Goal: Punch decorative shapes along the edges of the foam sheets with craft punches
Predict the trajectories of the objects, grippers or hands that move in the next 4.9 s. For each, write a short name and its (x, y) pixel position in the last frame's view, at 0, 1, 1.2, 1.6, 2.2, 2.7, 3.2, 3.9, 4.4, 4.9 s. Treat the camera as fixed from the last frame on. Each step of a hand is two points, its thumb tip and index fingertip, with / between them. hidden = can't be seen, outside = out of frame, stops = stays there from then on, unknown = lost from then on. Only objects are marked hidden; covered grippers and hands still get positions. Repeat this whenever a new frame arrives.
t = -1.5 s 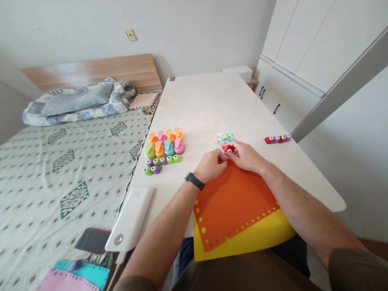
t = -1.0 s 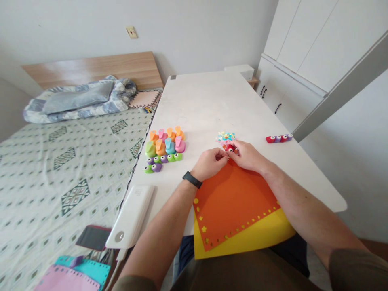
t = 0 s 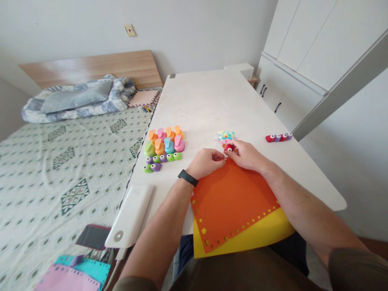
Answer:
small red craft punch: (229, 148) (229, 148) (230, 149) (234, 148) (238, 154) (237, 154) (238, 154) (235, 154) (240, 145) (240, 142)
right hand: (226, 152)/(227, 150) (227, 152)/(226, 148) (227, 152)/(226, 149) (230, 149)/(232, 154) (229, 159)/(228, 162) (229, 160)/(227, 161) (229, 160)/(228, 161) (229, 160)/(229, 162) (234, 146)/(232, 148) (240, 131)/(236, 142)

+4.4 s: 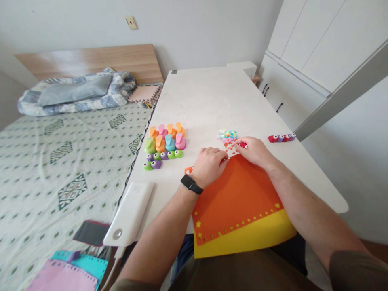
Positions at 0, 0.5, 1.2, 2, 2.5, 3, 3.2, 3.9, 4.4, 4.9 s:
small red craft punch: (243, 145) (244, 142) (230, 153) (191, 151) (162, 164) stops
left hand: (227, 160)/(227, 161) (225, 160)/(226, 155) (232, 158)/(231, 151) (195, 153)/(193, 150) (166, 165)/(164, 164) (167, 166)/(161, 162) (167, 165)/(160, 161) (204, 166)/(201, 160) (227, 163)/(222, 156) (224, 168)/(221, 160)
right hand: (237, 146)/(235, 147) (244, 130)/(240, 141) (232, 141)/(223, 150) (239, 133)/(232, 141) (238, 136)/(231, 142) (237, 136)/(230, 142) (237, 137)/(230, 142) (236, 137)/(231, 143) (241, 133)/(238, 138) (272, 137)/(275, 136)

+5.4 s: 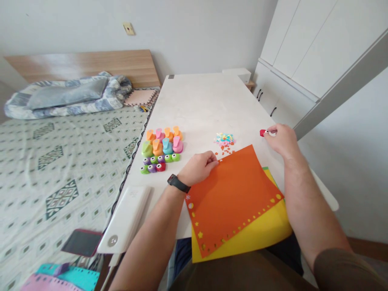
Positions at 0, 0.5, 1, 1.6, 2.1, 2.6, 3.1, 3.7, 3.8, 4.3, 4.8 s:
orange foam sheet: (231, 196) (233, 214) (226, 196) (229, 191) (229, 194) (228, 197) (226, 199) (226, 199) (225, 199) (224, 199) (223, 202)
small red craft punch: (264, 133) (260, 130) (258, 129) (253, 131) (235, 145) (225, 153) (224, 157) (224, 157) (224, 157) (224, 157) (222, 160)
left hand: (218, 163)/(216, 165) (221, 175)/(220, 177) (211, 162)/(210, 164) (211, 161)/(210, 162) (215, 160)/(215, 162) (215, 160)/(216, 163) (215, 161)/(216, 163) (215, 161)/(217, 163) (215, 161)/(217, 163) (216, 161)/(217, 163) (229, 169)/(222, 159)
right hand: (265, 133)/(268, 132) (261, 131)/(265, 129) (259, 130)/(263, 128) (253, 132)/(258, 129) (234, 152)/(230, 140) (227, 160)/(218, 151) (225, 165)/(217, 155) (226, 164)/(218, 156) (226, 164)/(218, 156) (225, 164)/(219, 158) (225, 165)/(219, 160)

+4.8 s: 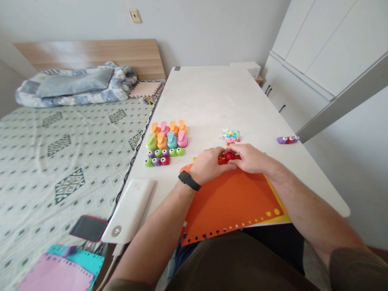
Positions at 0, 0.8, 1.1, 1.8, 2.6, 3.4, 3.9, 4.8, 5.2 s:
left hand: (236, 167)/(228, 156) (233, 166)/(229, 158) (236, 166)/(231, 157) (223, 159)/(225, 154) stops

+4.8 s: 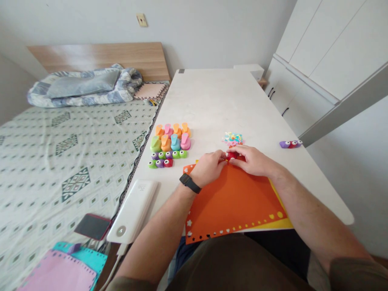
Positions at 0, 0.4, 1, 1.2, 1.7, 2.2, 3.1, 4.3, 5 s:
small red craft punch: (232, 156) (232, 157) (233, 161) (233, 160) (233, 159) (233, 157) (233, 156) (236, 150) (243, 153)
right hand: (231, 161)/(226, 154) (233, 163)/(226, 154) (235, 167)/(226, 156) (234, 166)/(227, 157) (233, 165)/(228, 157) (233, 163)/(230, 157) (232, 162)/(230, 155) (235, 155)/(233, 149) (237, 157)/(236, 156)

